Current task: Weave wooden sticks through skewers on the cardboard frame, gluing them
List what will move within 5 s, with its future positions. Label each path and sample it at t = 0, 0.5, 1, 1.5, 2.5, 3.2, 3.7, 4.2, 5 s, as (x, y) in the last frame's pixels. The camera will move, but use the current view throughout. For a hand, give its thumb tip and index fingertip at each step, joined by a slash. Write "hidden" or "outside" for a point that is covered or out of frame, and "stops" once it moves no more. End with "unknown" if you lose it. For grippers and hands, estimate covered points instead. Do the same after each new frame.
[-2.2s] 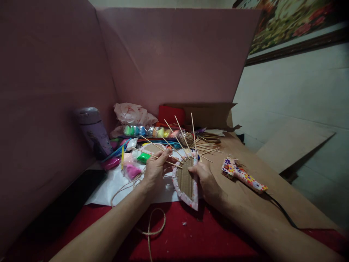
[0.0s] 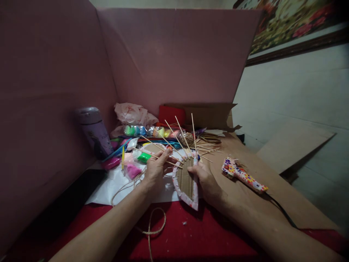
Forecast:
semicircular cardboard frame with skewers: (186, 179) (186, 179) (185, 180) (185, 180) (185, 179) (188, 176) (189, 176) (188, 176) (192, 172)
left hand: (171, 149)/(172, 154) (171, 149)/(172, 154) (170, 149)/(171, 155) (170, 149)/(172, 154) (171, 148)/(172, 155) (178, 154)/(178, 158) (185, 162)/(182, 165) (184, 162)/(182, 164) (170, 151)/(171, 158)
right hand: (187, 168)/(184, 167) (187, 168)/(184, 168) (187, 169)/(184, 168) (187, 168)/(184, 168) (186, 168)/(183, 167) (190, 165)/(188, 164) (189, 165)/(189, 164) (189, 165)/(188, 165) (195, 160)/(196, 162)

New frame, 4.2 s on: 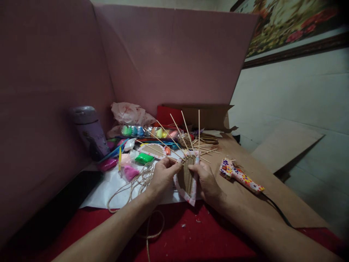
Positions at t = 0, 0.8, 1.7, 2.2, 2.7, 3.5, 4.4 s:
left hand: (183, 164)/(180, 166) (168, 152)/(169, 159) (189, 167)/(184, 167) stops
right hand: (188, 166)/(186, 166) (194, 162)/(194, 163) (189, 162)/(187, 161) (188, 162)/(186, 161) (188, 162)/(186, 161) (191, 159)/(190, 160) (194, 157)/(193, 154)

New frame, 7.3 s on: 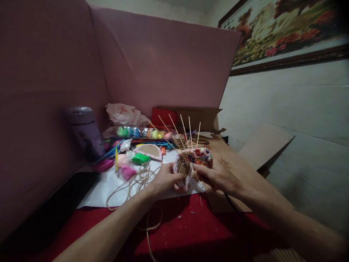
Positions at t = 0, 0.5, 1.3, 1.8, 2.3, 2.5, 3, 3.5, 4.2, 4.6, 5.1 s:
right hand: (193, 164)/(195, 175) (193, 165)/(196, 171) (192, 165)/(193, 168) (192, 167)/(193, 171) (198, 164)/(208, 173) (198, 165)/(201, 171) (197, 167)/(201, 172) (196, 167)/(200, 174) (195, 169)/(198, 178) (196, 167)/(196, 172) (196, 167)/(195, 172)

